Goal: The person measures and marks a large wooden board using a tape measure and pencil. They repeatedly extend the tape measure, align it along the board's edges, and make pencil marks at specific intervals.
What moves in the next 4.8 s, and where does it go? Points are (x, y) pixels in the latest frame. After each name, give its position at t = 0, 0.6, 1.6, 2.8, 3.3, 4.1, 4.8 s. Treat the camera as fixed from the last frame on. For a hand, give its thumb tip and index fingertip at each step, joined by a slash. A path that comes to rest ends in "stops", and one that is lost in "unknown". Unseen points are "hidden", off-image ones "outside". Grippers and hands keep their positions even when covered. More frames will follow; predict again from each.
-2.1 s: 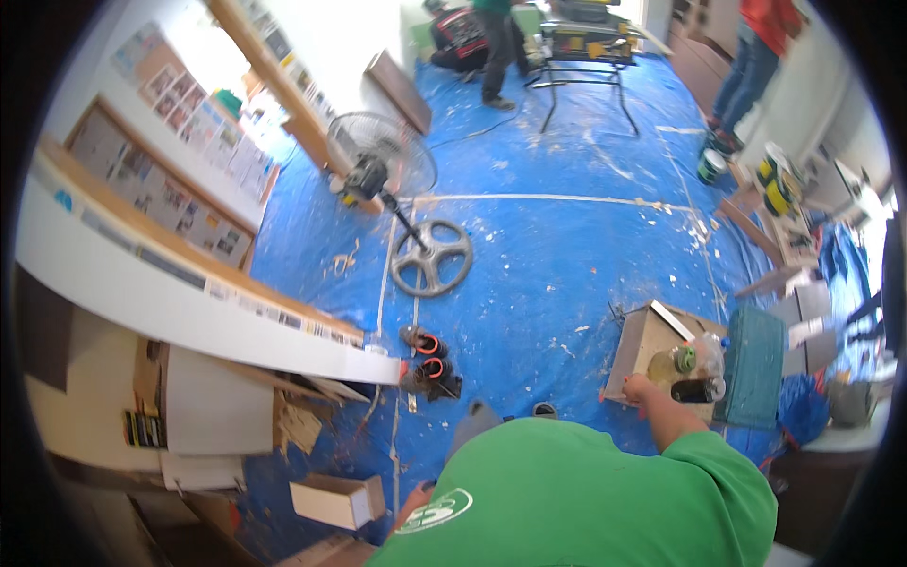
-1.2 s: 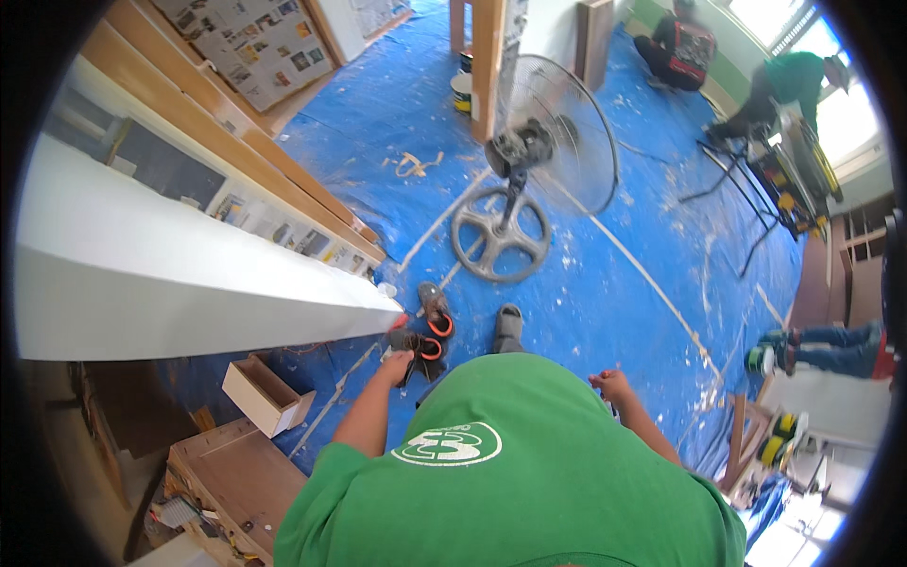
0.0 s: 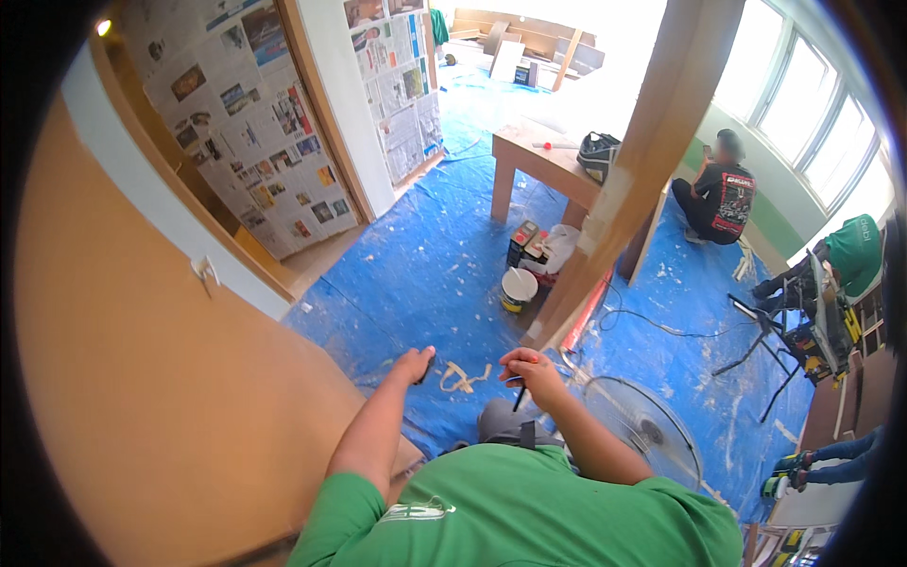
black tape measure: (427, 369) hidden (360, 178) (445, 110) (474, 92) (514, 70) (530, 75)
black pencil with eraser: (520, 394) (498, 235) hidden hidden hidden hidden hidden
left hand: (433, 347)/(420, 356) (360, 367)/(359, 386) (369, 173)/(367, 180) (450, 109)/(449, 113) (453, 101)/(450, 106) (512, 70)/(521, 76) (523, 70)/(534, 82)
right hand: (510, 363)/(502, 363) (490, 205)/(488, 218) (502, 227)/(502, 228) (497, 136)/(498, 140) (535, 111)/(533, 113) (528, 82)/(527, 83) (530, 76)/(530, 80)

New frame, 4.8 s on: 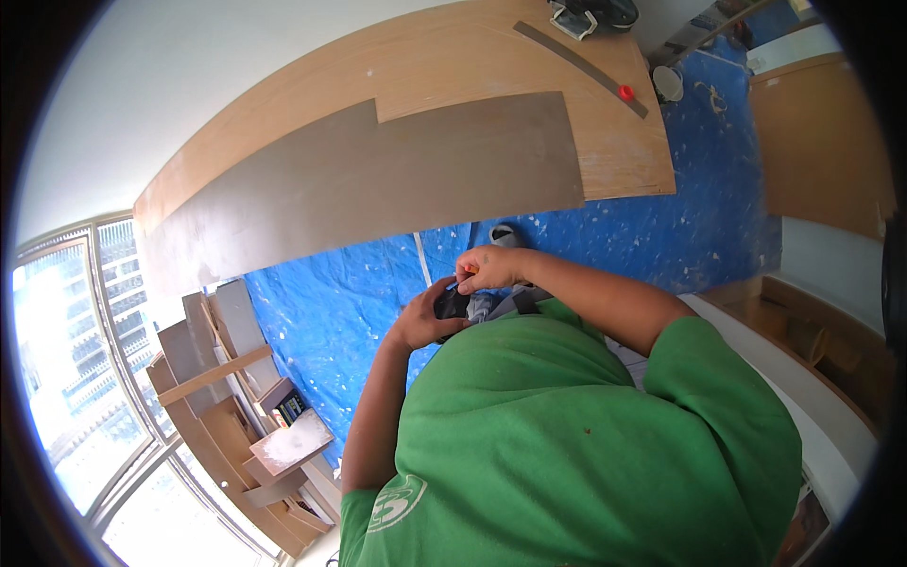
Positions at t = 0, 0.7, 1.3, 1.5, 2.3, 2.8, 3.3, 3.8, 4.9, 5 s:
black tape measure: (451, 302) (433, 306) (395, 233) (404, 168) (527, 72) (546, 74) (548, 62) (542, 57) stops
black pencil with eraser: hidden (602, 230) (601, 276) (579, 283) (545, 248) (548, 250) (551, 251) (554, 253) (590, 189) (589, 190)
left hand: (466, 326)/(453, 280) (450, 327)/(435, 299) (396, 255)/(395, 214) (397, 189)/(412, 151) (520, 82)/(535, 70) (538, 71)/(548, 69) (553, 99)/(553, 88) (550, 109)/(550, 89) stops
right hand: (459, 295)/(462, 288) (560, 211)/(563, 206) (570, 244)/(572, 244) (566, 241)/(568, 242) (571, 219)/(569, 223) (566, 211)/(561, 217) (566, 209)/(561, 214) (582, 231)/(578, 230) (587, 174)/(590, 173) (585, 174)/(591, 173)

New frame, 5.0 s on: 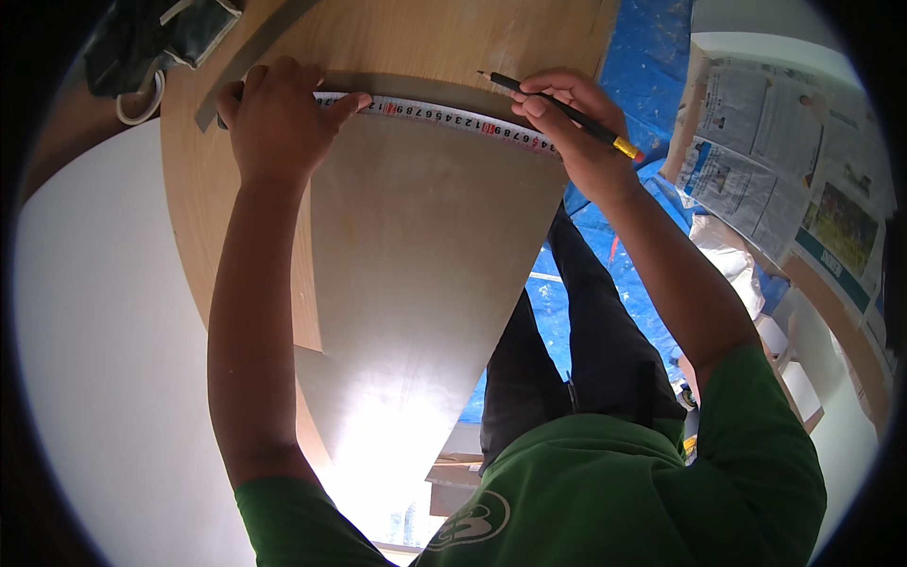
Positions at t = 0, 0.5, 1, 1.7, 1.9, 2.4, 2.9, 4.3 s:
black pencil with eraser: (561, 113) (595, 102) (593, 122) (594, 104) (591, 113) (583, 126) (576, 124) (568, 128)
right hand: (524, 103)/(524, 85) (557, 89)/(559, 73) (526, 117)/(530, 101) (521, 98)/(526, 90) (515, 111)/(520, 99) (510, 119)/(513, 111) (503, 121)/(506, 116) (491, 123)/(500, 121)

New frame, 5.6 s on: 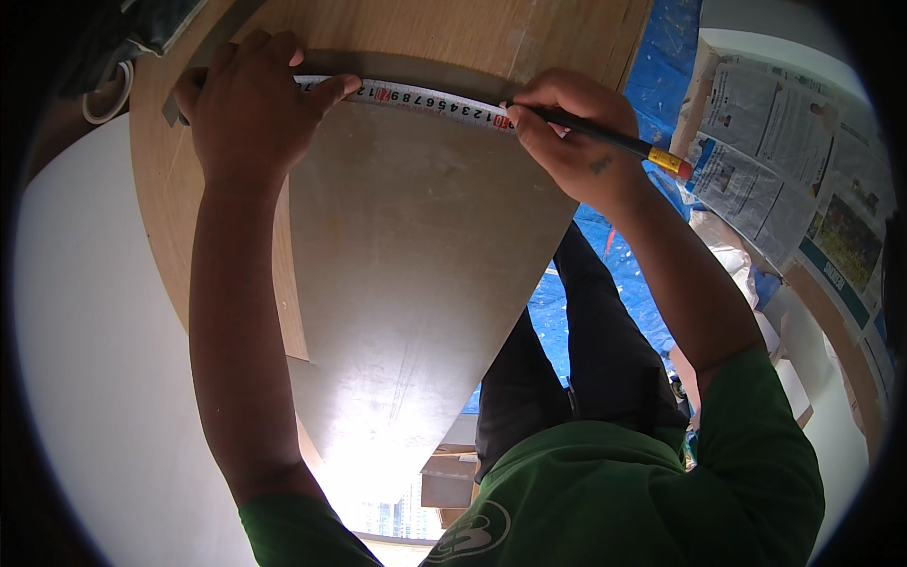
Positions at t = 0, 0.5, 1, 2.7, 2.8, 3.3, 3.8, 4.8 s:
black tape measure: (211, 96) (210, 98) (210, 101) (629, 411) (668, 396) (711, 378) (719, 366) (718, 365)
black pencil with eraser: (598, 132) (601, 128) (650, 165) (732, 117) (729, 143) (570, 11) (543, 18) (554, 42)
left hand: (339, 85)/(287, 63) (338, 84)/(286, 67) (334, 88)/(293, 76) (646, 407)/(637, 387) (685, 390)/(674, 376) (711, 362)/(703, 354) (713, 346)/(708, 339) (712, 345)/(708, 338)
right hand: (508, 114)/(520, 113) (512, 112)/(522, 110) (594, 127)/(616, 112) (667, 95)/(630, 99) (680, 136)/(632, 136) (517, 77)/(501, 67) (500, 65)/(473, 50) (504, 93)/(501, 83)

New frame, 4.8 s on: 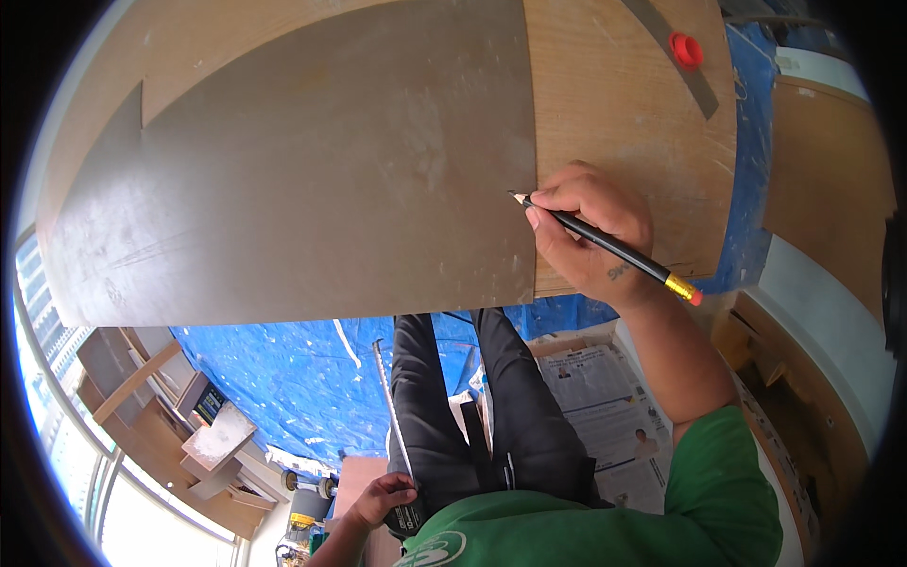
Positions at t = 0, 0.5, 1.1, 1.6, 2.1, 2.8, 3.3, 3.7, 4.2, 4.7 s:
black tape measure: (405, 512) (406, 511) (406, 510) (406, 510) (406, 511) (403, 508) (356, 504) (214, 483) (148, 471) (97, 426)
black pencil with eraser: (607, 241) (603, 242) (603, 242) (605, 244) (603, 244) (662, 387) (510, 458) (236, 511) (122, 475) (84, 422)
left hand: (413, 494)/(413, 486) (414, 494)/(414, 486) (415, 493)/(415, 486) (415, 493)/(415, 485) (415, 492)/(415, 485) (405, 482)/(407, 479) (326, 488)/(325, 474) (181, 454)/(189, 448) (141, 444)/(153, 440) (99, 430)/(107, 424)
right hand: (534, 211)/(550, 208) (531, 208)/(546, 208) (531, 208)/(546, 208) (531, 211)/(544, 208) (529, 209)/(542, 205) (609, 358)/(590, 361) (456, 473)/(445, 452) (239, 521)/(180, 459) (136, 504)/(137, 463) (91, 452)/(101, 427)

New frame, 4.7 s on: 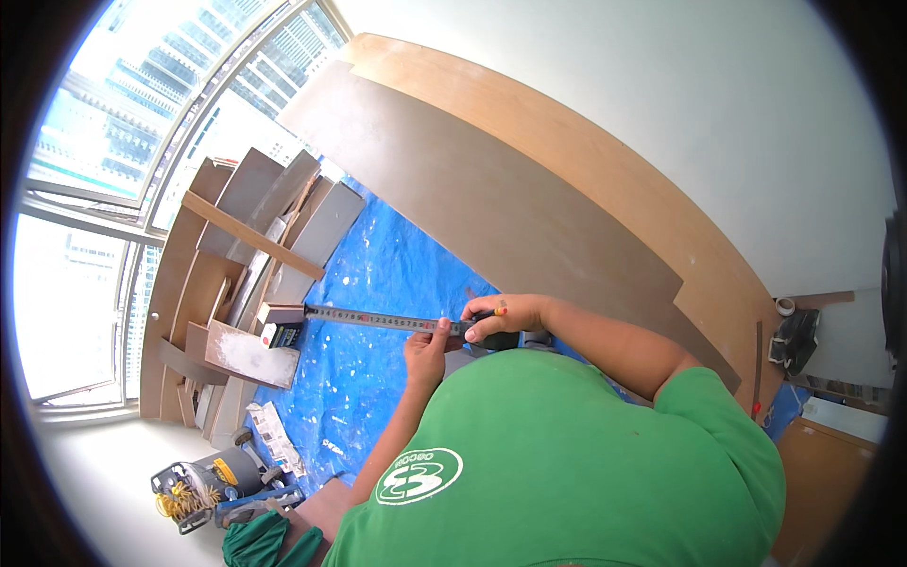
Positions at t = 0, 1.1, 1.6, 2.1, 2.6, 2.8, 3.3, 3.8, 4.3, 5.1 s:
black tape measure: (492, 333) (470, 361) (464, 465) (477, 461) (519, 398) (508, 394) (401, 302) (380, 220) (442, 241) (480, 261)
black pencil with eraser: (486, 313) (483, 341) (505, 368) (526, 395) (547, 421) (540, 410) (589, 434) (604, 414) (547, 376) (534, 388)
left hand: (441, 319)/(452, 327) (443, 279)/(445, 287) (127, 184)/(159, 153) unknown
right hand: (469, 337)/(464, 328) (463, 329)/(464, 331) (471, 445)/(469, 447) (495, 447)/(489, 445) (553, 397)/(552, 389) (547, 393)/(541, 386) (601, 419)/(597, 414) (613, 402)/(609, 397) (548, 370)/(548, 368) (534, 382)/(535, 382)

